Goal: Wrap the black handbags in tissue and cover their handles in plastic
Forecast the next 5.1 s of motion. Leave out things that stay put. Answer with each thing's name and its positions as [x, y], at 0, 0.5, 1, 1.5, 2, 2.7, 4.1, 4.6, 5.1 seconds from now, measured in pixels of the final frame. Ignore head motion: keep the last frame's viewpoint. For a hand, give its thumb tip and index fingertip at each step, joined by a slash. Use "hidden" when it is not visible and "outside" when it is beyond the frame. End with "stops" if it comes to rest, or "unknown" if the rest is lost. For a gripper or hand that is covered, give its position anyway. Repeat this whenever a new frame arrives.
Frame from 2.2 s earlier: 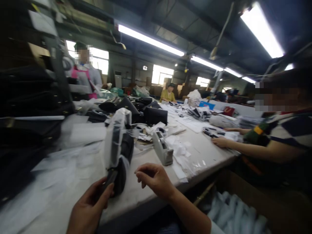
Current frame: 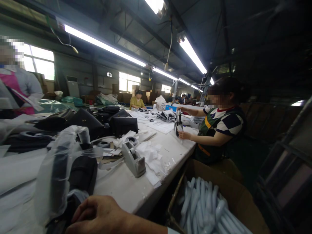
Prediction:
black handbag with wrapped handle: [72, 185] [70, 187] [69, 188] [66, 180] [61, 187] [55, 192] hidden hidden [57, 197]

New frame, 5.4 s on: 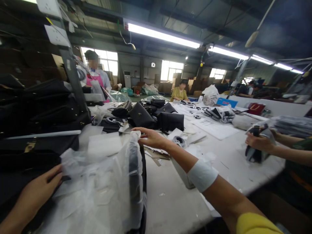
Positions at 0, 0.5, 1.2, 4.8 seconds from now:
black handbag with wrapped handle: [134, 189] [139, 195] [149, 187] [150, 195]
left hand: [65, 171]/[63, 169] [113, 177]/[112, 168] [131, 148]/[133, 151] outside/[139, 229]
right hand: [136, 142]/[132, 132] [150, 135]/[149, 131] [163, 136]/[159, 135] unknown

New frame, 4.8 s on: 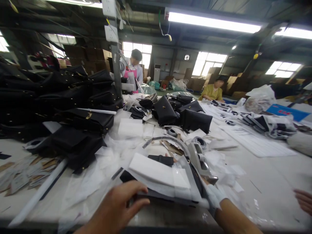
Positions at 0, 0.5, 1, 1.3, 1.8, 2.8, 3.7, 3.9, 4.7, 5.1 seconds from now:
black handbag with wrapped handle: [161, 177] [158, 169] [154, 169] [155, 170] [156, 166] [155, 165] [145, 167] [152, 167] [158, 165] [161, 165]
long translucent tissue strip: hidden hidden hidden hidden hidden hidden [117, 127] [125, 139] [169, 204] [169, 195]
left hand: [149, 200]/[150, 194] [145, 173]/[153, 165] [140, 171]/[149, 166] [137, 177]/[148, 172] [142, 181]/[149, 170] [143, 178]/[147, 166] [143, 178]/[149, 174] [142, 177]/[148, 172] [139, 173]/[150, 168] [137, 169]/[152, 163]

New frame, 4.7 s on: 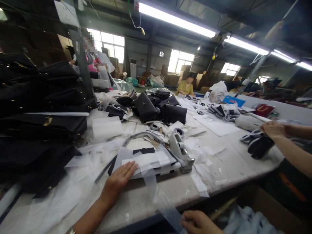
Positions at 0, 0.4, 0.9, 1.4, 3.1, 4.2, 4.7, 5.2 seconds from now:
black handbag with wrapped handle: [144, 161] [147, 161] [149, 155] [152, 149] [154, 140] hidden hidden [147, 167]
long translucent tissue strip: [158, 194] [157, 186] [154, 186] hidden [136, 182] [152, 147] [138, 145] [127, 138]
left hand: [125, 174]/[136, 166] [123, 171]/[137, 161] [127, 161]/[137, 149] [133, 154]/[139, 142] [136, 146]/[141, 135] unknown
right hand: [182, 225]/[181, 231] [165, 190]/[161, 186] [153, 199]/[151, 211] unknown

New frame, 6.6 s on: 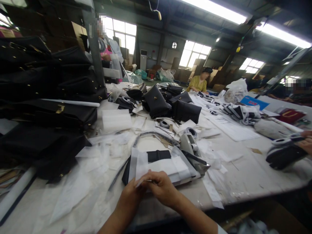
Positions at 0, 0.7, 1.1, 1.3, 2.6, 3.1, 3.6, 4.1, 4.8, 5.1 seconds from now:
long translucent tissue strip: [142, 168] [148, 186] [146, 191] [145, 193] [144, 166] [144, 165] [145, 165] [145, 166] [139, 200] [146, 209]
left hand: [145, 185]/[148, 176] [138, 188]/[145, 176] [139, 190]/[149, 182] [137, 188]/[147, 181] [140, 185]/[144, 176] [140, 183]/[145, 176] [142, 185]/[146, 175] [139, 183]/[145, 175] stops
right hand: [141, 183]/[136, 186] [152, 203]/[144, 205] [152, 222]/[143, 216] [163, 213]/[157, 196] [146, 179]/[146, 175] [146, 179]/[147, 174] [145, 181]/[147, 173] [145, 182]/[147, 173] [140, 228]/[134, 227] outside

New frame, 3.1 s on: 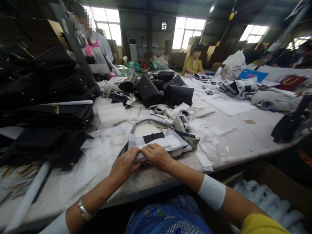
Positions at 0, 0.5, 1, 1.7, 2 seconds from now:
long translucent tissue strip: [140, 146] [140, 146] [140, 147] [139, 173] [144, 177]
right hand: [142, 157]/[143, 153] [142, 159]/[143, 152] [142, 159]/[142, 152] [141, 191]/[137, 192] [152, 198]/[144, 196]

